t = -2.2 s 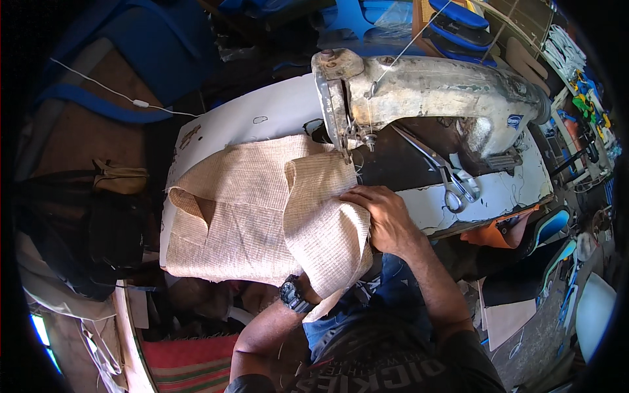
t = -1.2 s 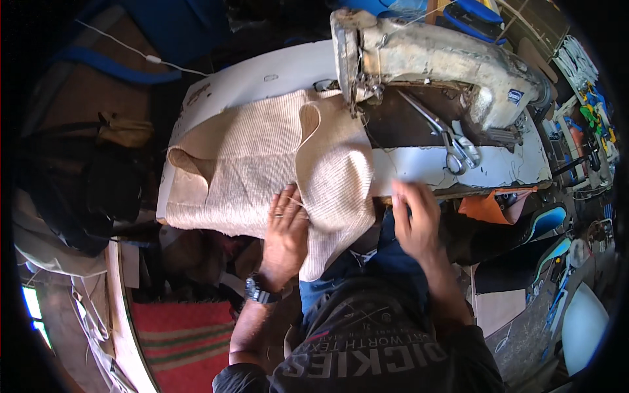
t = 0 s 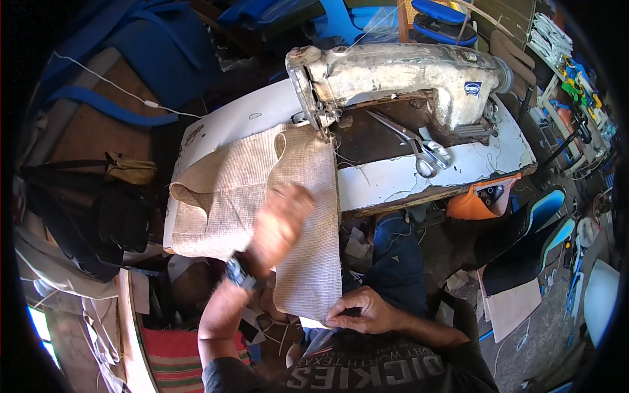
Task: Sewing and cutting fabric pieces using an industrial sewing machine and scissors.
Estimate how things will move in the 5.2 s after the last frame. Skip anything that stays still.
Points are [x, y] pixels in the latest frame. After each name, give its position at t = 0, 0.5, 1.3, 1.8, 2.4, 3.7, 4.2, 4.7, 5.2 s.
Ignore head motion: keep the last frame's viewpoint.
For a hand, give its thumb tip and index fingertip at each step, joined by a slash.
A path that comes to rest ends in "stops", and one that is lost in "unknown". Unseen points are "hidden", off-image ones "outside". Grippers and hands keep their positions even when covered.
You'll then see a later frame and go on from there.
beige woven fabric cover: [265, 196] [267, 201] [273, 205] [273, 204] [272, 201] [273, 184] [266, 190] [273, 192] [276, 194]
left hand: [301, 207]/[315, 191] [323, 266]/[330, 266] [346, 269]/[350, 267] [347, 270]/[356, 263] [233, 202]/[231, 186] [238, 159]/[236, 148] [272, 170]/[266, 162] [277, 155]/[269, 149] [330, 190]/[332, 169]
right hand: [328, 325]/[324, 320] [325, 242]/[325, 232] [352, 258]/[343, 255] [372, 224]/[357, 206] [357, 226]/[350, 213] [348, 168]/[339, 160] [316, 273]/[321, 255] [366, 296]/[352, 280] [346, 315]/[339, 308]

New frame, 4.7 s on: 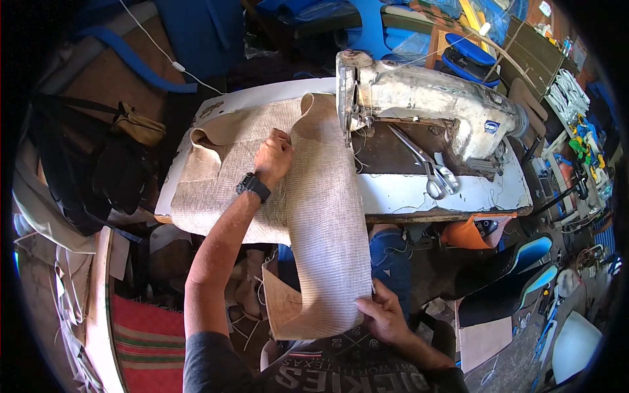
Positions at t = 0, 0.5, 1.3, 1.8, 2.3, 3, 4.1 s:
beige woven fabric cover: [285, 182] [290, 183] [283, 182] [282, 174] [283, 172] [285, 165] [287, 159]
left hand: [292, 148]/[285, 141] [341, 192]/[347, 172] [340, 275]/[353, 271] [290, 182]/[292, 167] [289, 195]/[297, 182] [292, 177]/[298, 166] [288, 140]/[289, 131]
right hand: [360, 300]/[348, 283] [337, 317]/[328, 309] [369, 229]/[359, 210] [361, 225]/[353, 216] [363, 225]/[358, 215] [365, 204]/[360, 195] [368, 173]/[363, 164]

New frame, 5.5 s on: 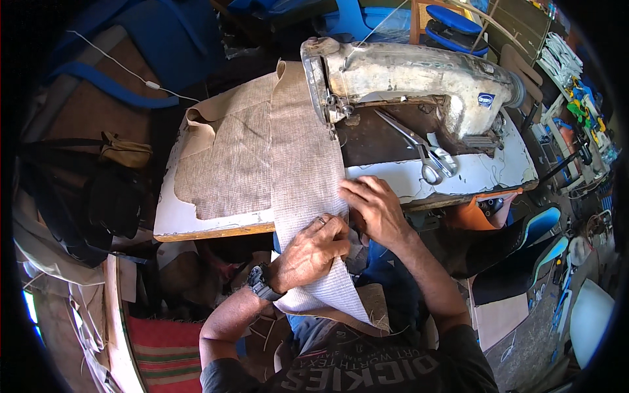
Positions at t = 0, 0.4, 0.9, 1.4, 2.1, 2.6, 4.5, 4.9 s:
beige woven fabric cover: [272, 157] [272, 156] [270, 150] [270, 148] [270, 141] [270, 146] [266, 142] [265, 143]
large silver scissors: [418, 142] [418, 142] [418, 142] [418, 142] [418, 142] [418, 142] [385, 166] [381, 166]
left hand: [332, 249]/[340, 253] [318, 203]/[331, 192] [322, 191]/[334, 179] [323, 181]/[335, 168] [320, 162]/[330, 151] [352, 226]/[339, 196] [325, 214]/[333, 197] [326, 215]/[334, 198]
right hand: [353, 208]/[343, 191] [351, 208]/[345, 194] [354, 205]/[347, 193] [353, 194]/[344, 181] [348, 186]/[341, 167] [368, 223]/[364, 213] [401, 185]/[418, 191] [400, 180]/[414, 191]

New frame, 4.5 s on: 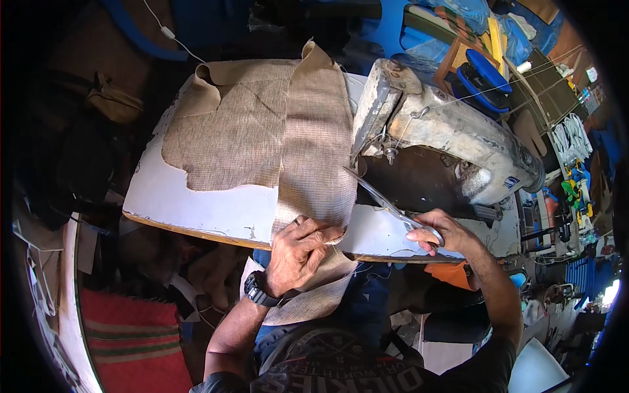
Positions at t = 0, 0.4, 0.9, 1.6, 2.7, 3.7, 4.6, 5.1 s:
large silver scissors: [398, 213] [395, 212] [393, 212] [391, 221] [432, 213] stops
left hand: [324, 246]/[339, 231] [325, 247]/[340, 232] [330, 246]/[341, 232] [326, 248]/[341, 231] [296, 273]/[303, 268] [282, 183]/[295, 172] [291, 205]/[303, 182] [285, 185]/[299, 175]
right hand: [408, 236]/[419, 244] [409, 232]/[414, 242] [406, 232]/[412, 241] [408, 242]/[417, 252] [357, 236]/[358, 196] [322, 259]/[317, 224] [332, 239]/[328, 206] [314, 225]/[318, 189]

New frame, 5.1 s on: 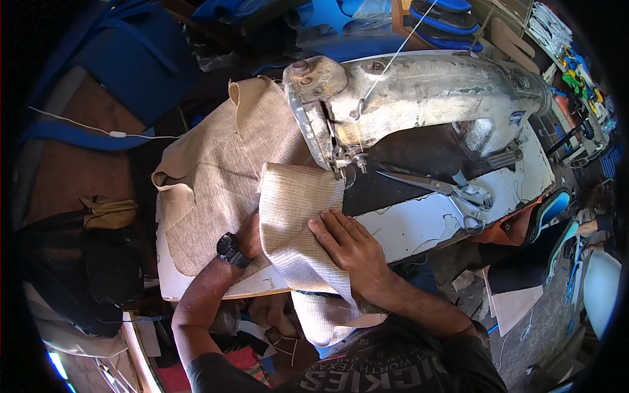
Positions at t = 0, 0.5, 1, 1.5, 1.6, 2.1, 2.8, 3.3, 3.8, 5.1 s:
beige woven fabric cover: [260, 192] [257, 206] [263, 222] [264, 231] [268, 233] [276, 238] [273, 240] [291, 252] [283, 267] [275, 262]
left hand: [288, 219]/[298, 202] [301, 232]/[306, 208] [319, 259]/[323, 228] [325, 252]/[321, 218] [342, 256]/[335, 220] [360, 253]/[353, 221] [230, 258]/[223, 240] [249, 271]/[236, 257] [267, 209]/[256, 185] [361, 310]/[367, 308]
right hand: [327, 250]/[313, 218] [323, 255]/[316, 218] [330, 250]/[325, 210] [326, 238]/[319, 204] [331, 236]/[323, 203] [342, 238]/[328, 202] [372, 296]/[375, 279] [380, 269]/[390, 259] [360, 332]/[352, 329] [363, 301]/[357, 295]

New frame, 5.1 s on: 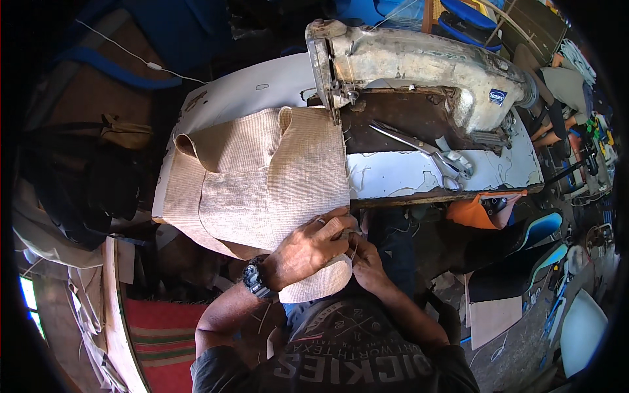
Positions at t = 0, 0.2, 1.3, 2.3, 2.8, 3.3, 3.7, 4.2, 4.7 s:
beige woven fabric cover: [265, 187] [266, 186] [270, 181] [275, 161] [267, 164] [266, 165] [260, 168] stops
left hand: [335, 249]/[340, 246] [332, 250]/[337, 248] [225, 176]/[218, 158] [231, 140]/[224, 126] [226, 127]/[228, 117] [274, 134]/[266, 127] [271, 124]/[267, 119] [303, 165]/[308, 154] [296, 232]/[291, 234]
right hand: [339, 249]/[334, 242] [343, 260]/[339, 249] [358, 210]/[351, 200] [357, 162]/[347, 149] [346, 153]/[338, 142] [324, 237]/[341, 227] [301, 251]/[302, 247] [304, 303]/[299, 302] [345, 210]/[347, 199]

